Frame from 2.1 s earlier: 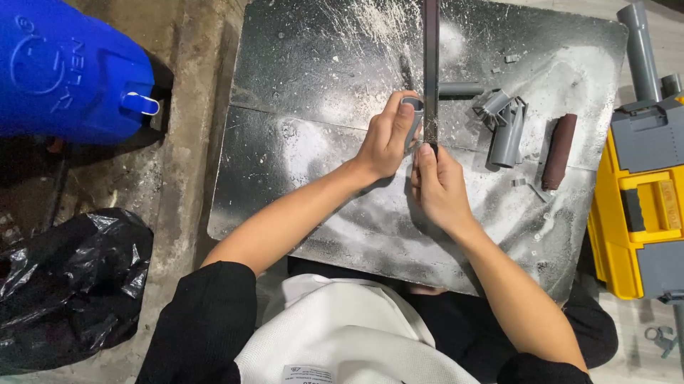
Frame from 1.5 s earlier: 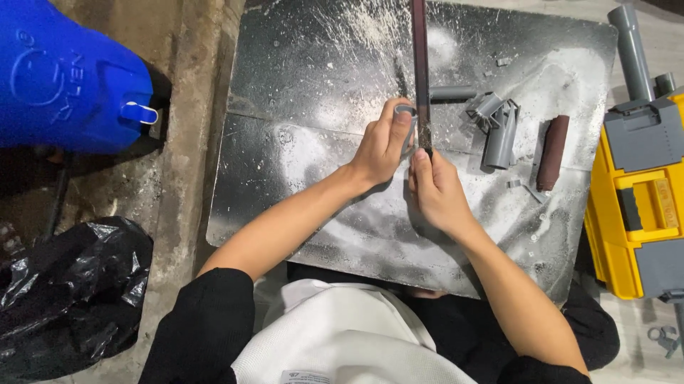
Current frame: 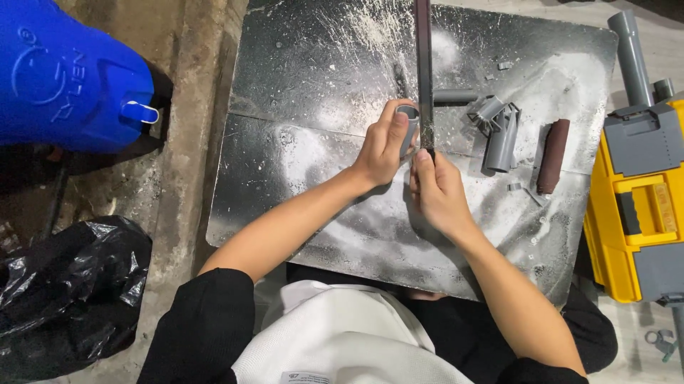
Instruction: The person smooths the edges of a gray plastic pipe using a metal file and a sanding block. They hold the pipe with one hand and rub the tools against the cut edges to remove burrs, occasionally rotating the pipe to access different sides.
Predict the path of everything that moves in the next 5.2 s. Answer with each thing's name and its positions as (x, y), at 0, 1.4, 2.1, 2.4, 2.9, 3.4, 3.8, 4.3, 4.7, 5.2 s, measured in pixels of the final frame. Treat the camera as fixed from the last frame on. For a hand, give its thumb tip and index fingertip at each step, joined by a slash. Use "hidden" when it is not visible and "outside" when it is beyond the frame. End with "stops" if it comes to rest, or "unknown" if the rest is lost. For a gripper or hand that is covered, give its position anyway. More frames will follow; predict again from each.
long metal file with black handle: (425, 85) (436, 83) (423, 86) (422, 86) (421, 86) (423, 88) (436, 79) (523, 50) (431, 74) (422, 78)
left hand: (398, 114)/(420, 112) (425, 134)/(428, 130) (398, 112)/(418, 115) (399, 115)/(417, 114) (403, 116)/(416, 116) (409, 119)/(416, 119) (421, 131)/(426, 131) (407, 115)/(424, 117) (405, 110)/(420, 104) (405, 112)/(420, 105)
right hand: (426, 148)/(414, 175) (437, 146)/(425, 174) (425, 147)/(414, 174) (423, 150)/(411, 175) (424, 148)/(412, 177) (425, 151)/(413, 177) (435, 141)/(421, 167) (493, 115)/(470, 130) (429, 143)/(412, 158) (426, 145)/(409, 165)

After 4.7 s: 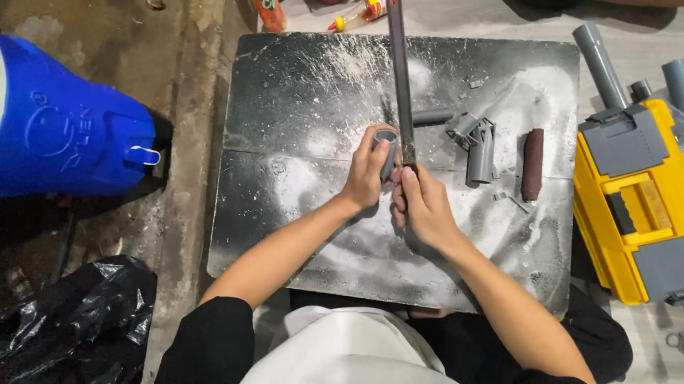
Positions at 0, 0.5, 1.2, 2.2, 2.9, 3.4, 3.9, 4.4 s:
short gray plastic pipe: (387, 153) (384, 152) (387, 151) (396, 152) (382, 145) (376, 140) (385, 145) (396, 155)
long metal file with black handle: (403, 107) (395, 111) (398, 109) (411, 102) (397, 100) (388, 107) (397, 105) (405, 101)
left hand: (382, 140)/(397, 133) (383, 141)/(398, 134) (389, 138)/(398, 135) (404, 150)/(410, 147) (379, 126)/(394, 122) (385, 125)/(392, 125) (404, 141)/(402, 137) (409, 152)/(409, 153)
right hand: (408, 169)/(394, 183) (405, 171)/(391, 190) (408, 169)/(397, 190) (414, 163)/(405, 192) (407, 164)/(400, 191) (395, 172)/(392, 199) (406, 171)/(401, 196) (412, 167)/(402, 186)

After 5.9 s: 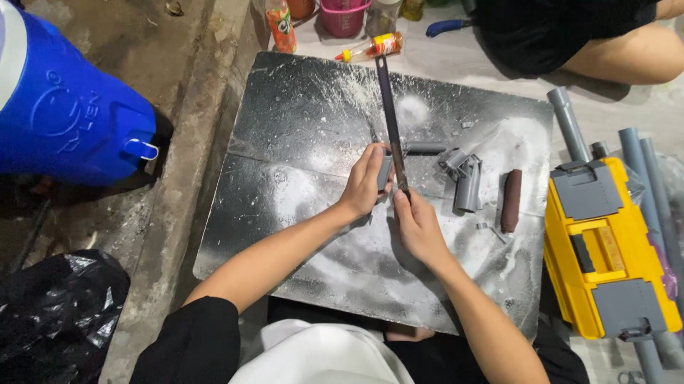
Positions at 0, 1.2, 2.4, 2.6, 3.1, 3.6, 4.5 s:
left hand: (376, 147)/(395, 154) (369, 151)/(390, 153) (373, 153)/(393, 153) (373, 153)/(393, 153) (374, 155)/(391, 155) (387, 166)/(396, 171) (379, 160)/(396, 163)

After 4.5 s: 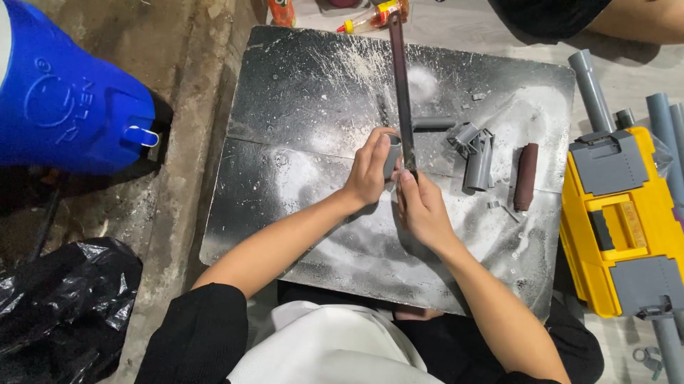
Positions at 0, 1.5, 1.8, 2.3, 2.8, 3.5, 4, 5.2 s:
left hand: (383, 136)/(401, 139) (377, 133)/(399, 136) (377, 135)/(398, 137) (379, 139)/(395, 142) (401, 160)/(408, 156) (380, 140)/(400, 146) (378, 143)/(399, 143) (398, 162)/(408, 160)
right hand: (406, 170)/(393, 190) (400, 176)/(388, 199) (399, 176)/(386, 199) (402, 175)/(398, 206) (414, 168)/(410, 196) (408, 175)/(400, 198) (404, 176)/(388, 195) (411, 171)/(408, 197)

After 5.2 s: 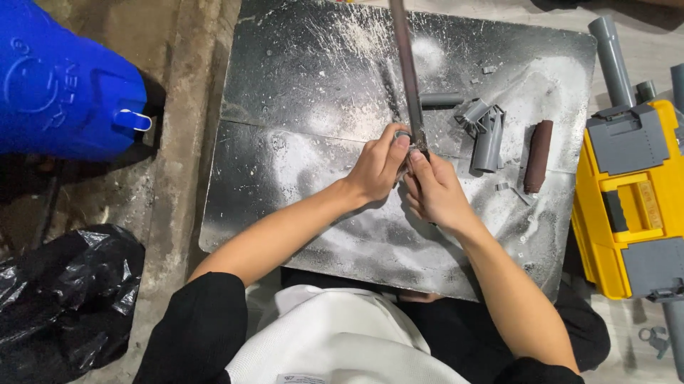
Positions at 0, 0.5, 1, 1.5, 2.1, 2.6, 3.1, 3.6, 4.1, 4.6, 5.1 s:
long metal file with black handle: (411, 91) (414, 92) (406, 97) (401, 102) (410, 101) (428, 94) (451, 94) (408, 107) (404, 109) (402, 111) (409, 106)
left hand: (404, 139)/(414, 137) (380, 119)/(405, 122) (382, 122)/(405, 122) (386, 124)/(403, 127) (404, 141)/(413, 145) (406, 135)/(419, 137) (391, 127)/(413, 139) (384, 125)/(410, 130) (385, 128)/(407, 129) (394, 134)/(406, 140) (407, 144)/(413, 148)
right hand: (418, 150)/(414, 178) (413, 153)/(404, 177) (406, 157)/(397, 184) (408, 155)/(407, 186) (418, 155)/(415, 179) (426, 153)/(413, 175) (446, 148)/(435, 168) (412, 163)/(405, 186) (410, 165)/(405, 191) (411, 164)/(414, 193) (417, 158)/(418, 184)

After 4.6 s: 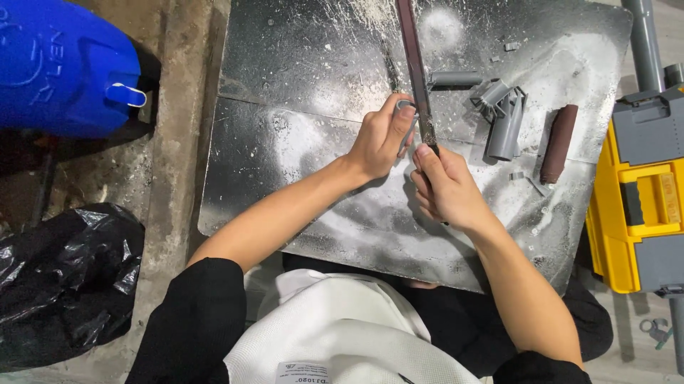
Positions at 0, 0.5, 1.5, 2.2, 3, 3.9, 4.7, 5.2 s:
short gray plastic pipe: (406, 119) (414, 123) (407, 123) (406, 122) (405, 120) (406, 124) (415, 132) (432, 126)
long metal file with black handle: (417, 81) (426, 75) (443, 74) (427, 80) (426, 80) (418, 82) (506, 63) (501, 74)
left hand: (407, 108)/(419, 114) (420, 120)/(426, 123) (398, 99)/(426, 110) (398, 105)/(424, 105) (397, 103)/(421, 104) (402, 108)/(420, 111) (414, 117)/(425, 129) (418, 124)/(463, 105)
right hand: (423, 143)/(425, 175) (431, 136)/(430, 165) (434, 137)/(420, 161) (421, 144)/(403, 164) (421, 143)/(401, 163) (422, 143)/(415, 172) (479, 113)/(460, 140) (428, 141)/(454, 116)

